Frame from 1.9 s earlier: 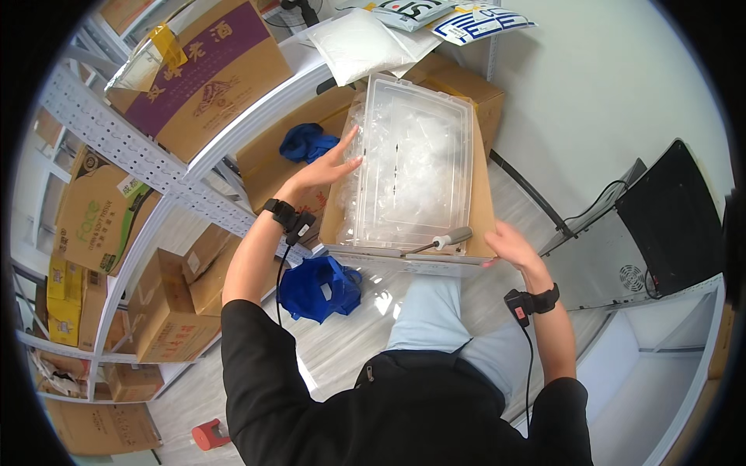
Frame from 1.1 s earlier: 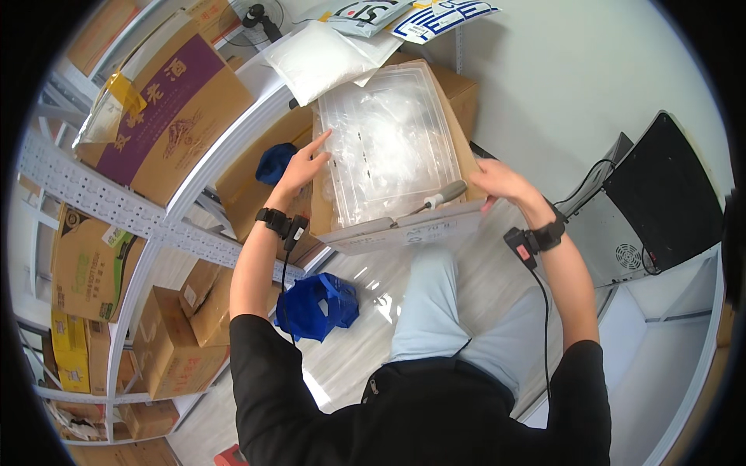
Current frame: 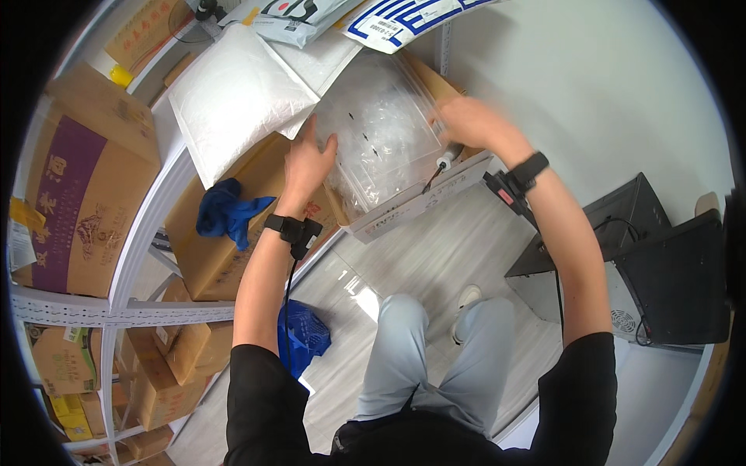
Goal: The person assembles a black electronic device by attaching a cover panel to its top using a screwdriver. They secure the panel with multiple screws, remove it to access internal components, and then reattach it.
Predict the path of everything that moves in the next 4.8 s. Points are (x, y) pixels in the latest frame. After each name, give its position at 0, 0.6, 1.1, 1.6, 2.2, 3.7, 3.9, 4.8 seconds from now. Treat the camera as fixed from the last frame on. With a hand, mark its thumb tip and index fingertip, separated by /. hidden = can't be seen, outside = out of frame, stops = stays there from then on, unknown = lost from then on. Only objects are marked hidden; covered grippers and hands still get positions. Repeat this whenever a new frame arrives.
open white cardboard box with clear plastic contents: (394, 142) (392, 141) (391, 144) (393, 139) (383, 120) (391, 119) stops
gray-handled screwdriver: (444, 162) (450, 135) (468, 208) (448, 183) (431, 161) (613, 361) (637, 339) (634, 326)
left hand: (334, 137)/(312, 117) (335, 138)/(310, 118) (318, 130)/(308, 114) (316, 137)/(310, 112) (326, 140)/(304, 130) (611, 253)/(597, 199) (622, 239)/(615, 204) (626, 249)/(618, 222)
right hand: (444, 135)/(429, 118) (453, 146)/(442, 131) (452, 210)/(458, 210) (432, 180)/(430, 169) (414, 151)/(409, 136) (624, 345)/(626, 334) (650, 323)/(650, 314) (661, 296)/(646, 299)

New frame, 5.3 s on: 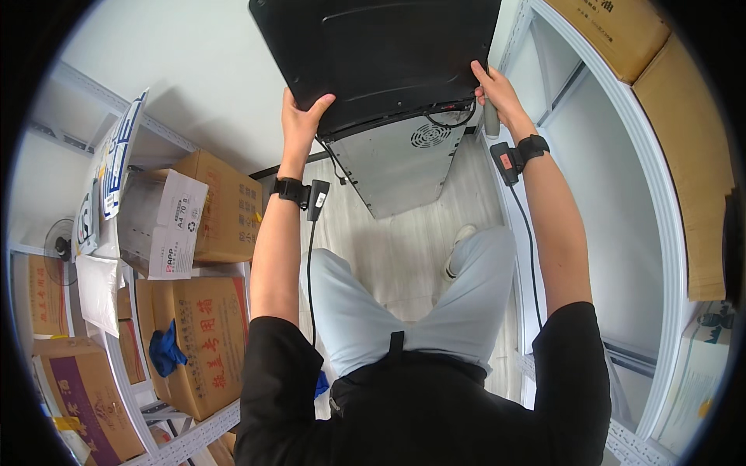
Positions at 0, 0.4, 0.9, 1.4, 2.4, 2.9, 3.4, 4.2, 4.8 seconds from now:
gray-handled screwdriver: (491, 112) (492, 113) (487, 111) (485, 114) (490, 119) (492, 123) (488, 132) (476, 149) (475, 148)
black appliance with hinged top panel and gray back: (390, 99) (393, 105) (388, 110) (386, 105) (386, 95) (386, 97) (389, 93) (378, 107) (375, 110)
left hand: (332, 93)/(312, 83) (328, 101)/(307, 87) (323, 94)/(303, 82) (322, 102)/(299, 88) (331, 115)/(308, 100) (338, 135)/(319, 113) (341, 133)/(328, 119) (321, 144)/(310, 129) (315, 147)/(301, 129)
right hand: (471, 61)/(468, 76) (468, 65)/(467, 77) (465, 61)/(460, 69) (464, 67)/(467, 78) (466, 73)/(465, 72) (467, 78)/(467, 73) (470, 86)/(471, 98) (459, 103)/(458, 103) (453, 103)/(451, 102)

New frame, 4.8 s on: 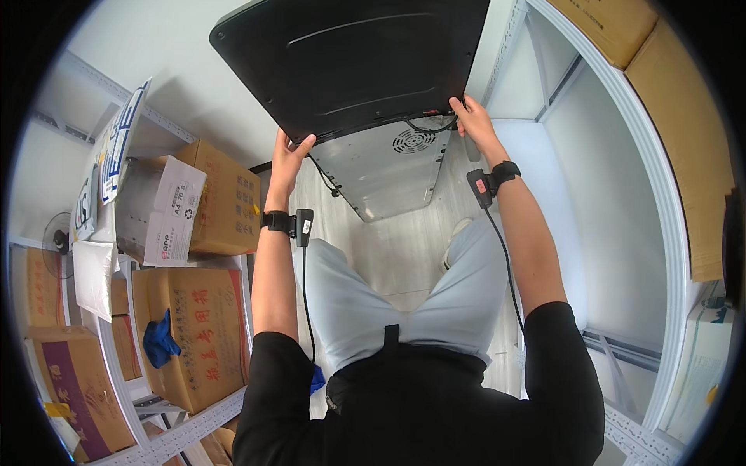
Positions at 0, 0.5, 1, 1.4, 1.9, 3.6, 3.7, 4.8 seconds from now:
gray-handled screwdriver: (471, 142) (466, 121) (463, 125) (466, 123) (467, 109) (403, 196) (405, 197) (403, 165)
left hand: (314, 137)/(300, 120) (315, 131)/(305, 116) (313, 130)/(304, 116) (312, 127)/(304, 112) (312, 121)/(297, 101) (302, 100)/(282, 86) stops
right hand: (450, 98)/(448, 97) (448, 94)/(447, 94) (448, 92)/(445, 93) (449, 90)/(445, 99) (450, 94)/(448, 100) (397, 205)/(399, 187) (399, 207)/(401, 185) (403, 168)/(405, 161)

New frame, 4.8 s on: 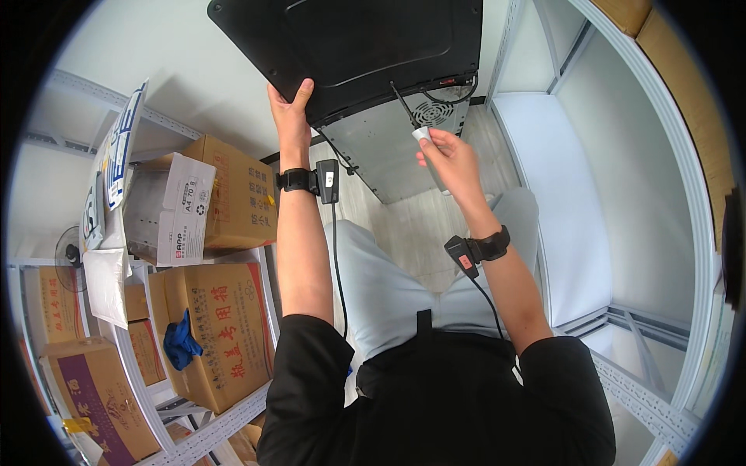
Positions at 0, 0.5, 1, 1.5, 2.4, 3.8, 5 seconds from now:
gray-handled screwdriver: (423, 137) (421, 135) (422, 134) (417, 138) (419, 137) (385, 125) (383, 135)
black appliance with hinged top panel and gray back: (379, 84) (377, 83) (380, 85) (379, 88) (376, 82) (379, 76) (380, 63)
left hand: (313, 79)/(285, 62) (313, 83)/(285, 67) (315, 83)/(286, 66) (314, 84)/(292, 69) (312, 81)/(289, 67) (315, 100)/(272, 81) (305, 98)/(311, 99)
right hand: (423, 141)/(424, 134) (426, 137)/(419, 134) (427, 133)/(419, 130) (419, 151)/(415, 136) (417, 151)/(424, 142) (393, 140)/(392, 118) (396, 145)/(390, 124)

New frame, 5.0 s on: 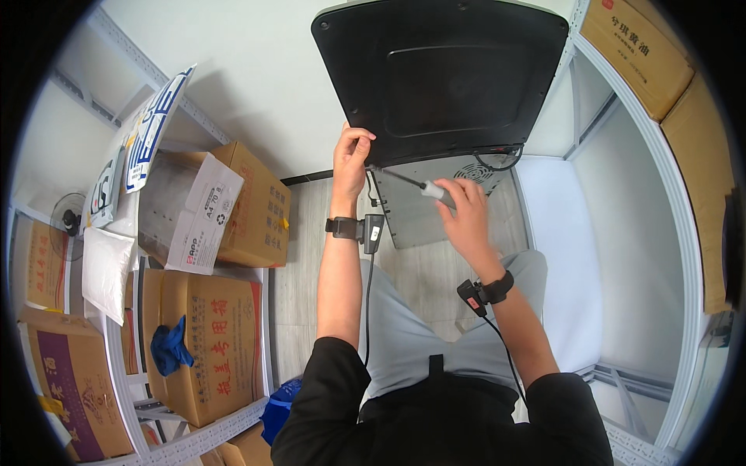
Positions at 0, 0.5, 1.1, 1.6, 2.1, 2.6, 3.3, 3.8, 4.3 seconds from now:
gray-handled screwdriver: (432, 190) (422, 148) (467, 155) (701, 302) (699, 330) (630, 253) (505, 259) (505, 261) (554, 184)
left hand: (368, 137)/(372, 139) (378, 145)/(381, 143) (359, 141)/(360, 128) (342, 136)/(342, 125) (334, 136)/(337, 128) (350, 137)/(308, 109) (256, 163)/(248, 147) (248, 156)/(241, 141) (316, 164)/(310, 145)
right hand: (443, 202)/(442, 182) (395, 150)/(394, 150) (450, 155)/(452, 157) (698, 294)/(702, 300) (697, 326)/(698, 333) (622, 245)/(625, 248) (498, 260)/(498, 261) (499, 261)/(500, 262) (541, 176)/(540, 171)

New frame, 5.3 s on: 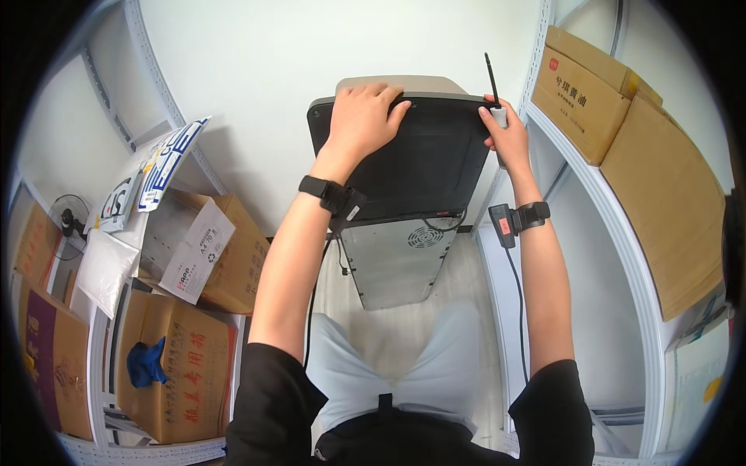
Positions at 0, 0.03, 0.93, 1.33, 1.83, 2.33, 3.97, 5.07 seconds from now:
gray-handled screwdriver: (500, 116) (499, 116) (442, 165) (445, 158) (416, 132) (442, 141) hidden (441, 145)
black appliance with hinged top panel and gray back: (399, 196) (400, 195) (398, 198) (398, 200) (392, 202) (397, 206) (394, 239) (398, 198)
left hand: (399, 105)/(397, 89) (401, 104)/(398, 90) (404, 111)/(393, 92) (409, 114)/(395, 94) (410, 115)/(396, 94) (421, 115)/(402, 96) (411, 106)/(393, 90) (407, 111)/(394, 93)
right hand: (481, 109)/(486, 98) (481, 110)/(486, 98) (443, 184)/(453, 163) (448, 176)/(459, 158) (418, 158)/(431, 144) (461, 149)/(454, 150) (456, 151)/(471, 131) (447, 170)/(464, 158)

